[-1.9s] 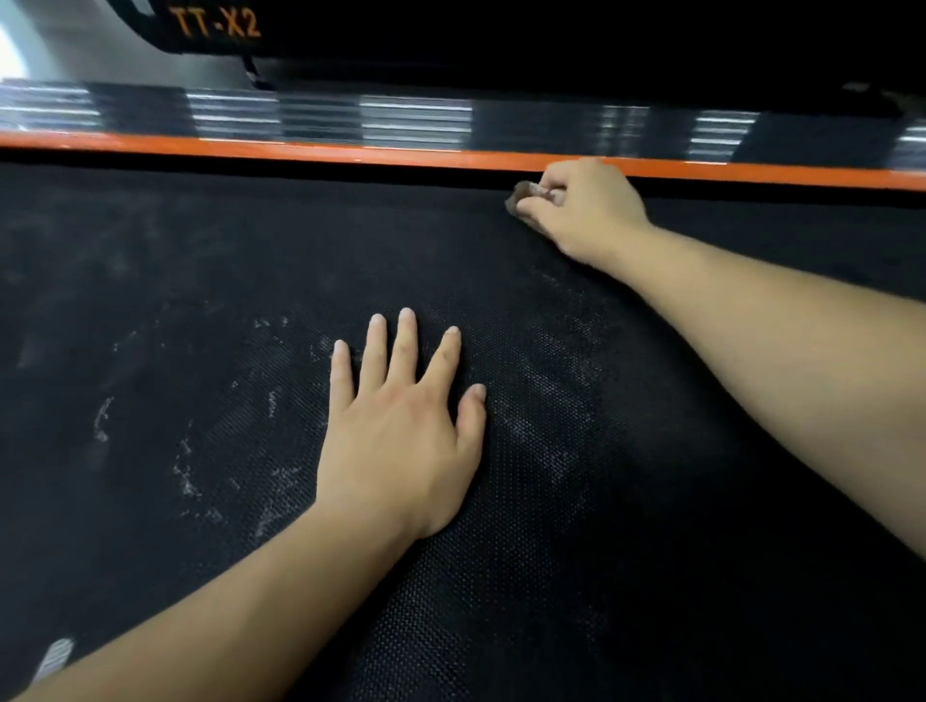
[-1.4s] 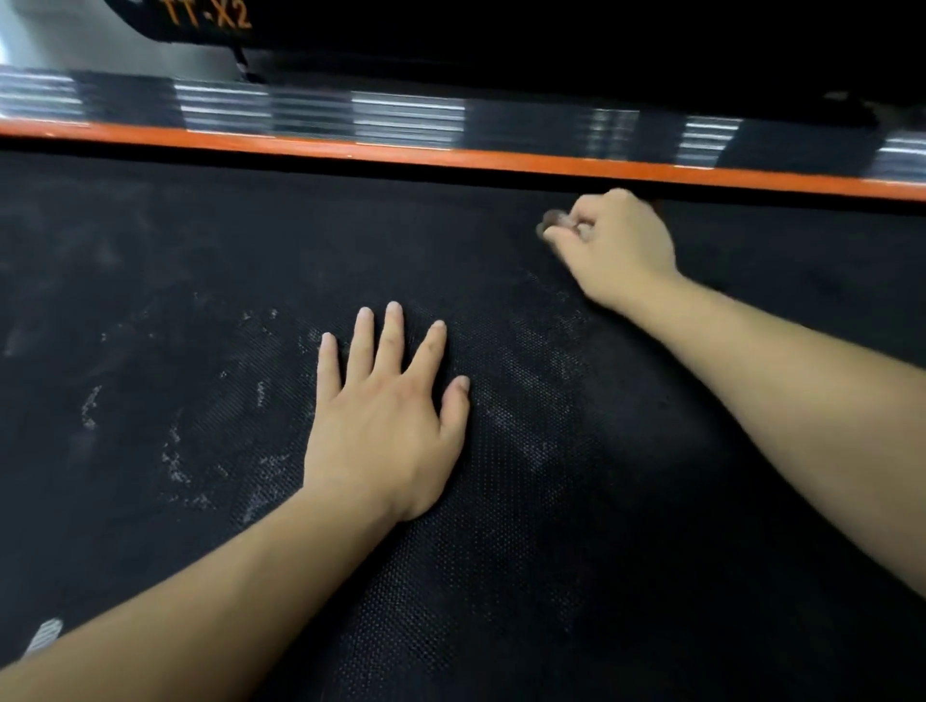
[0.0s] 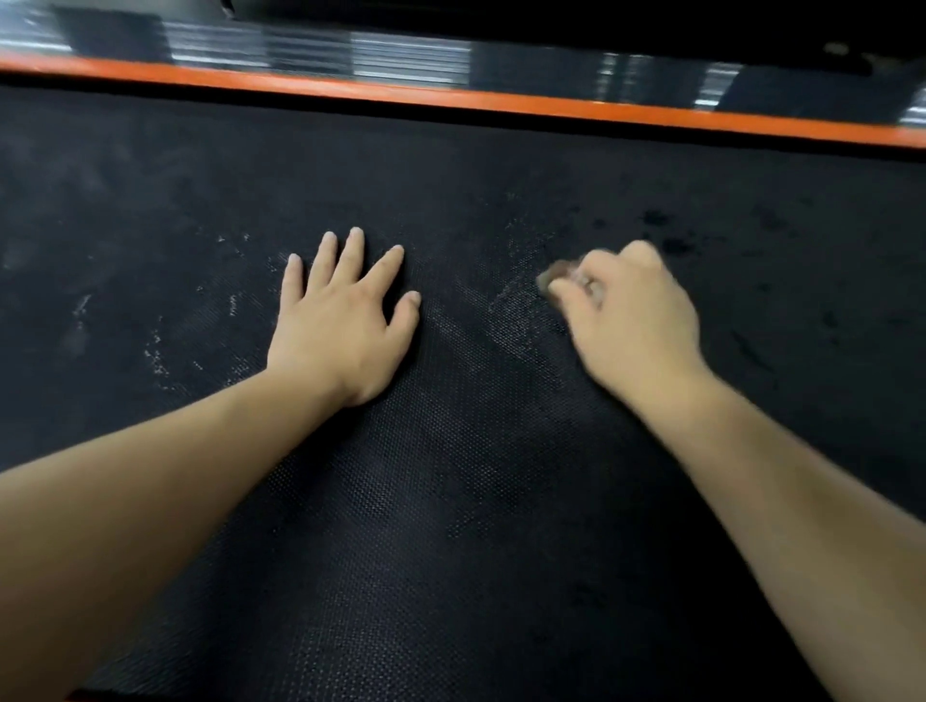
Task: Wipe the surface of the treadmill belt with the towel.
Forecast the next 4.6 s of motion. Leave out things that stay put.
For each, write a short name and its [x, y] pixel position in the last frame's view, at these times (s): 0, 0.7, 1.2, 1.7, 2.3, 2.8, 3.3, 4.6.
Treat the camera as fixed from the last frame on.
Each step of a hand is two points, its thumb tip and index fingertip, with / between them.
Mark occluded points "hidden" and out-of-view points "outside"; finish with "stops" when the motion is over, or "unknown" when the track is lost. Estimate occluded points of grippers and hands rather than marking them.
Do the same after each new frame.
small brown towel: [561, 278] [496, 465] [637, 359] [597, 318] [605, 250] [551, 244] [559, 172] [671, 167]
left hand: [409, 290]/[394, 241] [408, 295]/[406, 249] [483, 308]/[463, 260] [482, 307]/[464, 260] [483, 306]/[464, 260] [487, 305]/[466, 259] stops
right hand: [555, 275]/[576, 288] [491, 485]/[516, 487] [623, 371]/[646, 382] [593, 323]/[608, 325] [598, 250]/[618, 260] [541, 258]/[557, 261] [557, 177]/[572, 181] [659, 165]/[674, 177]

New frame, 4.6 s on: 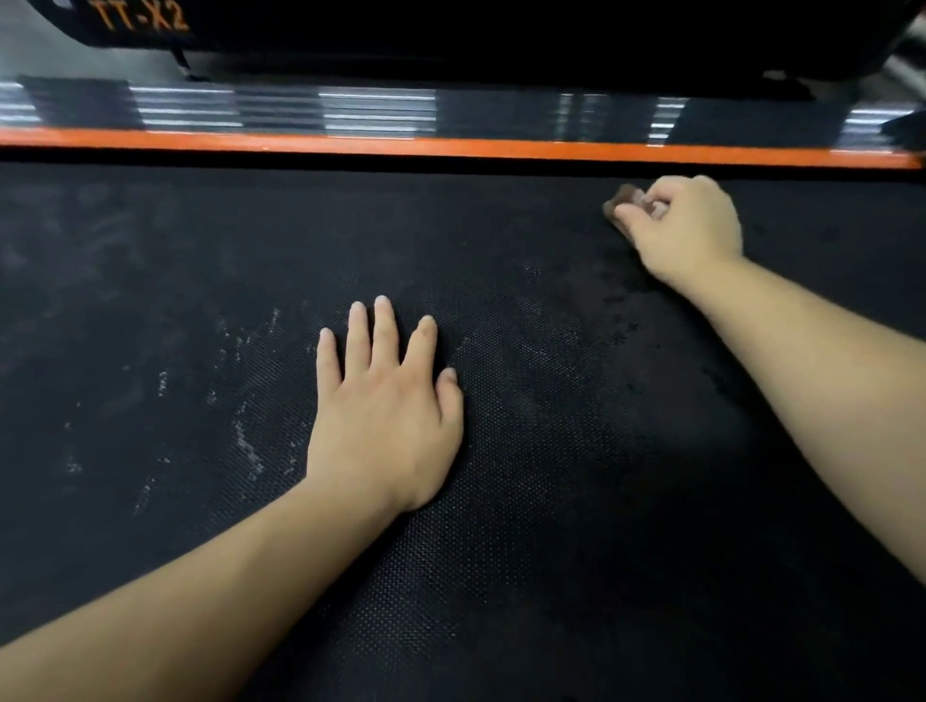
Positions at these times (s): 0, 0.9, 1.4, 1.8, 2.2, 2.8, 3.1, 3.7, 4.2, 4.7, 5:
small brown towel: [627, 203] [668, 318] [640, 453] [764, 453] [697, 549] [673, 421] [649, 391] [623, 333] [664, 240] [655, 194] [652, 172]
left hand: [447, 364]/[423, 310] [452, 365]/[434, 310] [472, 389]/[463, 347] [549, 425]/[514, 356] [550, 426]/[513, 360] [570, 434]/[536, 354] [571, 434]/[537, 356] [569, 432]/[534, 356] [570, 434]/[538, 356] [573, 434]/[538, 358] [572, 437]/[536, 364]
right hand: [613, 202]/[631, 212] [655, 311]/[674, 335] [636, 462]/[652, 464] [746, 459]/[767, 470] [695, 579]/[712, 563] [662, 443]/[676, 441] [637, 411]/[662, 417] [614, 352]/[635, 353] [657, 245]/[671, 251] [645, 199]/[661, 209] [636, 178]/[653, 183]

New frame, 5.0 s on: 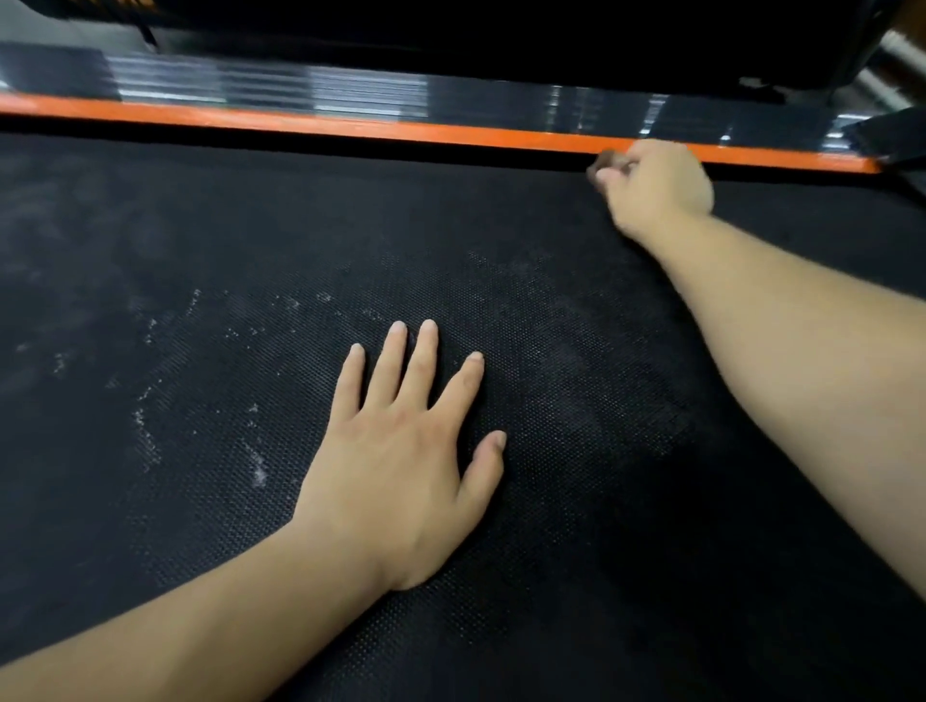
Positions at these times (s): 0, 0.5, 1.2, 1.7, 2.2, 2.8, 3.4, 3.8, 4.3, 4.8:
small brown towel: [608, 165] [608, 208] [712, 249] [676, 369] [673, 525] [766, 580] [711, 440] [735, 387] [704, 333] [716, 254]
left hand: [498, 433]/[472, 357] [496, 431]/[472, 356] [500, 430]/[476, 348] [500, 434]/[475, 351] [502, 436]/[473, 352] [501, 435]/[472, 351] [591, 457]/[555, 369] [593, 460]/[550, 376] [618, 361]/[577, 307] [625, 358]/[581, 303]
right hand: [592, 170]/[609, 177] [604, 217]/[617, 223] [708, 245]/[716, 258] [678, 369]/[697, 395] [670, 555]/[690, 552] [767, 627]/[770, 610] [697, 465]/[718, 471] [728, 404]/[743, 401] [698, 346]/[709, 344] [709, 255]/[721, 263]

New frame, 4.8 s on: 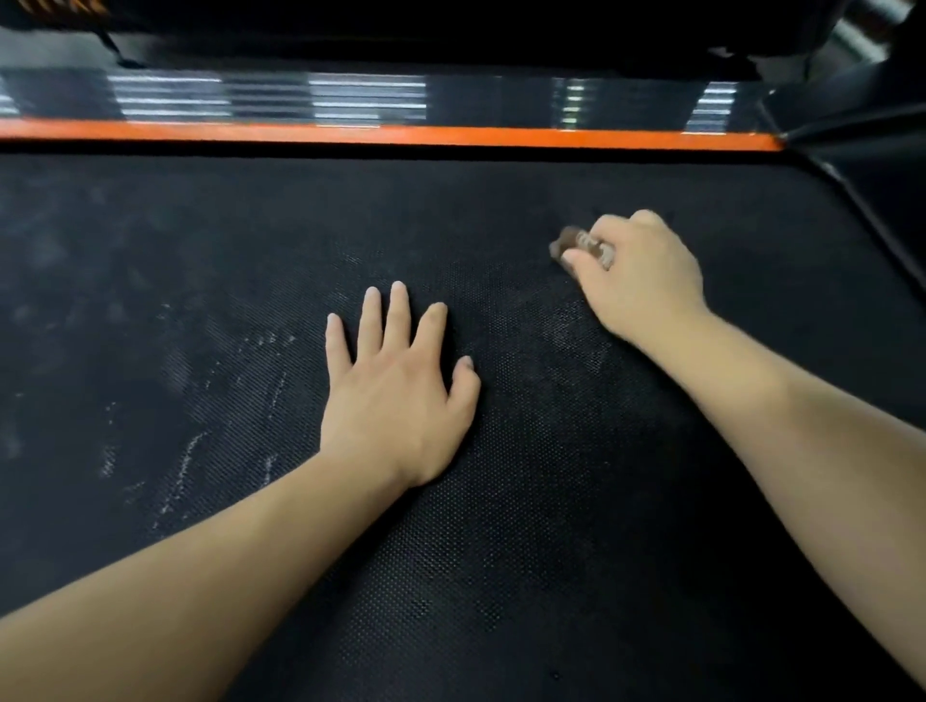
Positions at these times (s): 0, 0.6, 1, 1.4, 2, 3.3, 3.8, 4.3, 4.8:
small brown towel: [576, 245] [588, 170] [545, 174] [599, 190] [606, 244] [664, 310] [627, 473] [686, 509] [749, 347]
left hand: [464, 351]/[437, 298] [471, 352]/[445, 288] [471, 352]/[442, 289] [472, 353]/[444, 291] [475, 353]/[446, 295] [473, 357]/[444, 298] [471, 362]/[456, 325] [580, 381]/[554, 335] [582, 380]/[555, 336]
right hand: [566, 246]/[585, 253] [574, 174]/[590, 178] [541, 180]/[554, 179] [586, 204]/[604, 203] [604, 245]/[618, 255] [649, 312]/[672, 325] [627, 498]/[636, 485] [683, 545]/[689, 527] [740, 351]/[748, 349]

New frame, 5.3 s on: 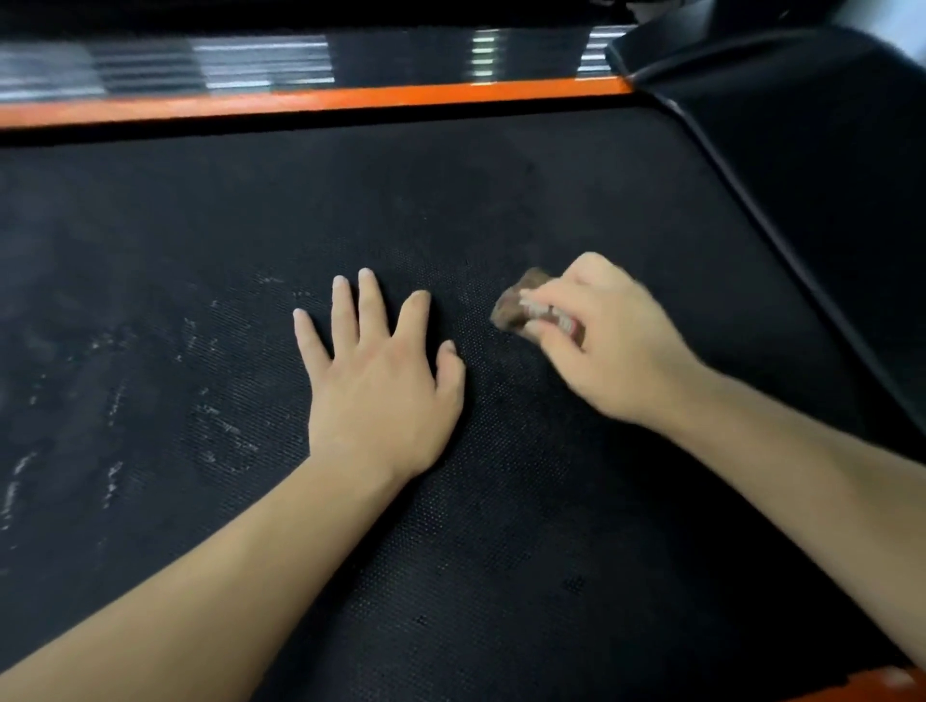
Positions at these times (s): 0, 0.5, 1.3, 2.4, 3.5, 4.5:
small brown towel: [525, 304] [552, 204] [527, 110] [568, 138] [611, 430] [644, 222]
left hand: [445, 339]/[420, 297] [447, 338]/[421, 295] [447, 336]/[422, 290] [462, 331]/[429, 274] [511, 338]/[478, 296] [517, 343]/[475, 297]
right hand: [529, 331]/[524, 319] [552, 215]/[557, 207] [524, 113]/[534, 111] [565, 149]/[575, 155] [608, 457]/[618, 445] [640, 232]/[639, 223]

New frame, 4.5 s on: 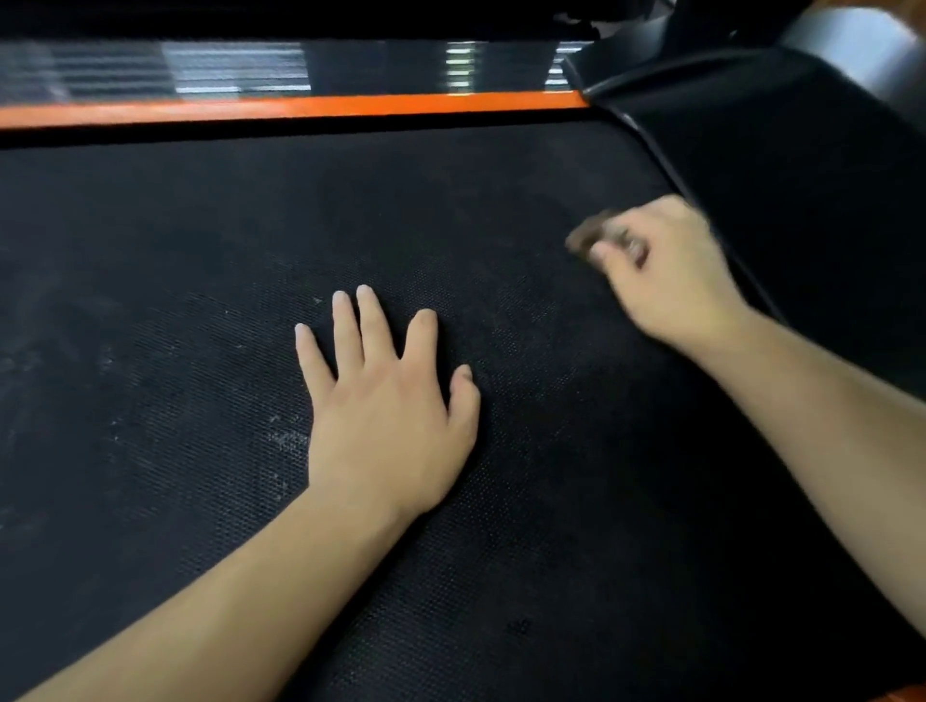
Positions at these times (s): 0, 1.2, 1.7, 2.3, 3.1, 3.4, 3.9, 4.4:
small brown towel: [598, 236] [599, 135] [566, 189] [610, 228] [672, 227] [681, 267] [693, 335] [687, 427]
right hand: [593, 246]/[592, 237] [604, 138]/[608, 130] [573, 206]/[570, 197] [594, 242]/[619, 244] [659, 230]/[687, 237] [672, 274]/[703, 280] [680, 341]/[718, 358] [672, 448]/[712, 451]

